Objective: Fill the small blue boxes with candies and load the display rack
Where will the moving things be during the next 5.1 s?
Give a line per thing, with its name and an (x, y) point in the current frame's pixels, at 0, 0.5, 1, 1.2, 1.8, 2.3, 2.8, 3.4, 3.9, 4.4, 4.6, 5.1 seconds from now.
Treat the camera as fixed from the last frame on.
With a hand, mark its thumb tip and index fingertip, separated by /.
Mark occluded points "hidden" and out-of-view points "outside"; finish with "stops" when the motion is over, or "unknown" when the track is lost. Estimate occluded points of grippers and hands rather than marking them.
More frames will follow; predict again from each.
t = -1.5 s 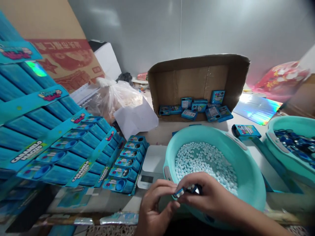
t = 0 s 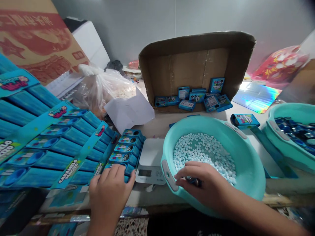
handful of shiny blue caps: (194, 182) (195, 178) (197, 159) (197, 159) (203, 162) (204, 164) (195, 164) (199, 164) (198, 165) (195, 166) (196, 170) (189, 165)
round blue cap: hidden hidden hidden (190, 165) (122, 163) (124, 160) (125, 157) stops
round blue cap: hidden hidden hidden hidden hidden hidden (188, 172) (136, 148) (133, 148) (130, 148) stops
left hand: (131, 169)/(124, 172) (130, 166)/(126, 174) (200, 200)/(194, 183) (211, 190)/(212, 181) (122, 163)/(121, 161) (132, 163)/(126, 158) (170, 173)/(170, 165) (142, 154)/(139, 152) (139, 151)/(132, 145) (152, 156)/(149, 150) (192, 179)/(190, 163) (175, 166)/(182, 160)
right hand: (178, 182)/(174, 187) (179, 176)/(177, 180) (182, 151)/(185, 154) (183, 152)/(187, 157) (188, 156)/(188, 162) (187, 159)/(187, 165) (180, 158)/(183, 165) (182, 161)/(180, 162) (182, 160)/(181, 162) (181, 162)/(178, 169) (192, 152)/(186, 171) (178, 165)/(172, 168)

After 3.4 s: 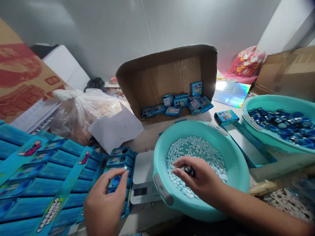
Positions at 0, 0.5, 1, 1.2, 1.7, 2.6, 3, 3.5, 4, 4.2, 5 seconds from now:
handful of shiny blue caps: (188, 170) (188, 171) (185, 174) (186, 179) (180, 174) hidden hidden hidden hidden hidden hidden
round blue cap: hidden hidden hidden hidden (170, 176) (120, 159) stops
round blue cap: hidden hidden hidden hidden hidden (188, 175) (188, 174) (186, 175) (119, 150) (119, 147) (123, 151)
left hand: (133, 173)/(130, 172) (131, 170)/(124, 164) (143, 173)/(139, 168) (184, 188)/(180, 173) (167, 178)/(173, 170) (120, 159)/(115, 152) (121, 159)/(119, 152) (189, 179)/(193, 174) (121, 154)/(113, 156) (122, 151)/(115, 149) (123, 155)/(115, 154)
right hand: (171, 172)/(172, 172) (172, 170)/(172, 173) (170, 174)/(171, 181) (177, 162)/(178, 181) (168, 178)/(164, 181) (172, 175)/(166, 172) (171, 174)/(167, 174) (183, 156)/(182, 179) (181, 153)/(172, 165) (181, 153)/(173, 167) (177, 158)/(173, 176)

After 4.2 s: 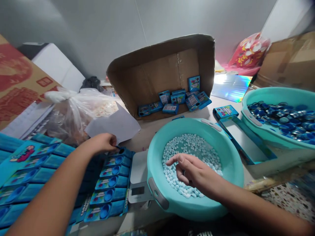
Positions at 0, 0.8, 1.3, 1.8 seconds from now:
left hand: (120, 150)/(113, 149) (120, 155)/(113, 154) (119, 152)/(122, 147) (120, 151)/(120, 149)
right hand: (174, 154)/(168, 168) (171, 159)/(168, 176) (167, 169)/(170, 179) (167, 170)/(171, 180)

